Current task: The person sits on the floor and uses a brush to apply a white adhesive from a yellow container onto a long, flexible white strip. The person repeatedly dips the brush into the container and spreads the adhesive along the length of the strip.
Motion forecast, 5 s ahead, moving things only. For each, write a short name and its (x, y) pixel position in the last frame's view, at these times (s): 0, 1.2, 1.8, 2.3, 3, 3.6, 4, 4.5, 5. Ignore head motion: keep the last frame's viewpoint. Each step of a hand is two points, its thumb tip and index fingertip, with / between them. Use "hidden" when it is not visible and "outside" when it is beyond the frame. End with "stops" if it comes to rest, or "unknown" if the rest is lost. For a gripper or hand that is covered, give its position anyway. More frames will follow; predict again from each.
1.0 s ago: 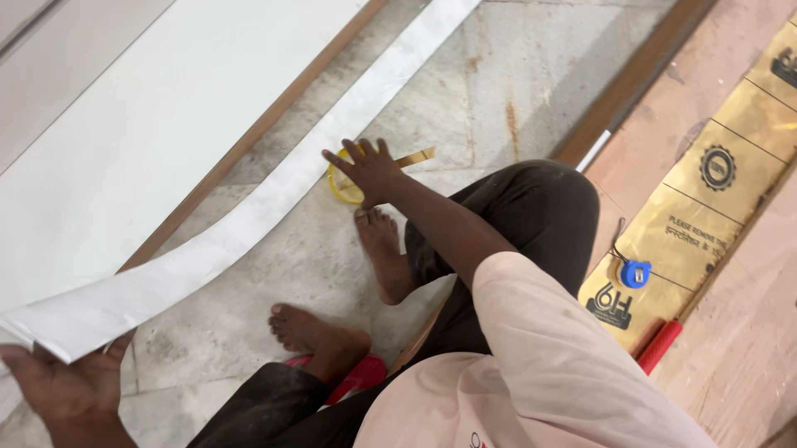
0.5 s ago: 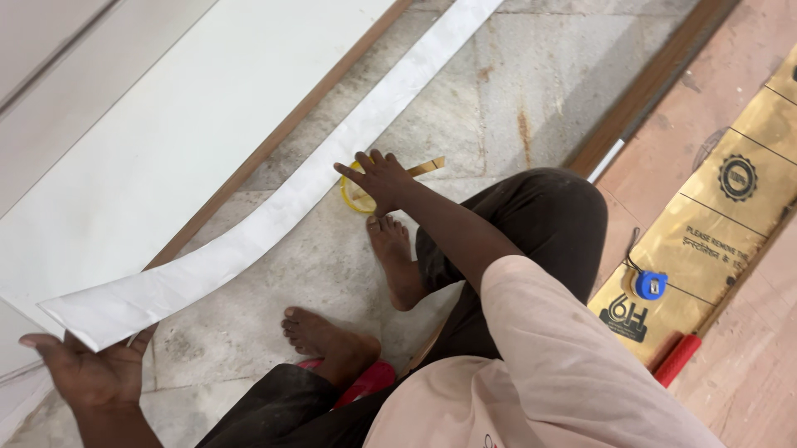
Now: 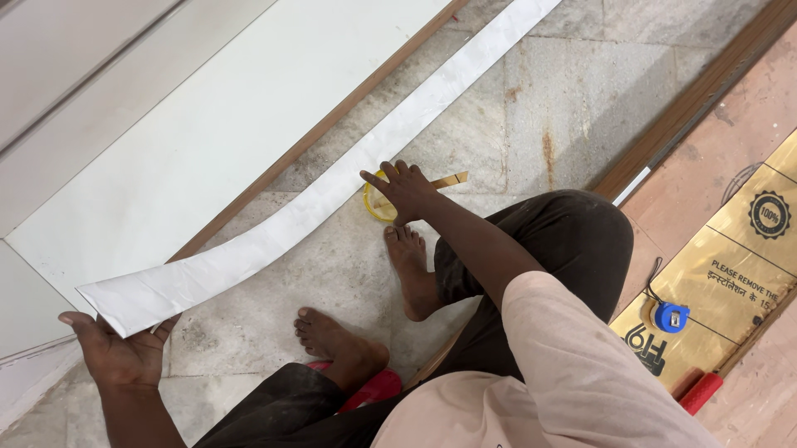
long white flexible strip: (371, 152) (440, 111) (415, 111) (420, 126) (342, 148) (323, 142) (299, 146) (281, 150) (264, 161)
yellow adhesive container with applicator stick: (385, 198) (404, 161) (454, 107) (557, 159) (686, 224) stops
left hand: (57, 318)/(110, 281) (322, 292)/(321, 298) (348, 302)/(341, 307) (268, 260)/(271, 256) (17, 317)/(66, 279) outside/(45, 306) outside/(2, 333) outside (15, 387)/(14, 346)
right hand: (399, 228)/(363, 172) (435, 201)/(398, 134) (478, 157)/(476, 68) unknown

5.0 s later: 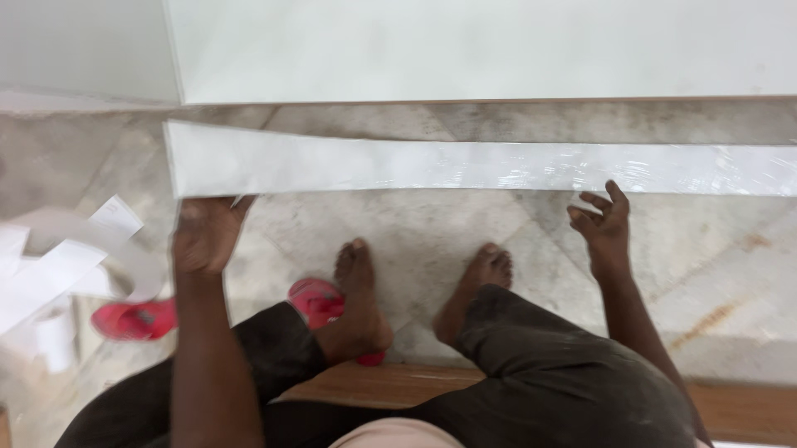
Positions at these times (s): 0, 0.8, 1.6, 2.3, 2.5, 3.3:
long white flexible strip: (517, 165) (551, 248) outside outside outside outside
left hand: (192, 212)/(208, 165) (249, 323)/(210, 157) outside/(236, 301) outside outside outside/(277, 443)
right hand: (575, 212)/(614, 182) (578, 274)/(610, 233) (549, 291)/(607, 269) (561, 291)/(584, 273) (580, 282)/(593, 269) (587, 268)/(595, 266)

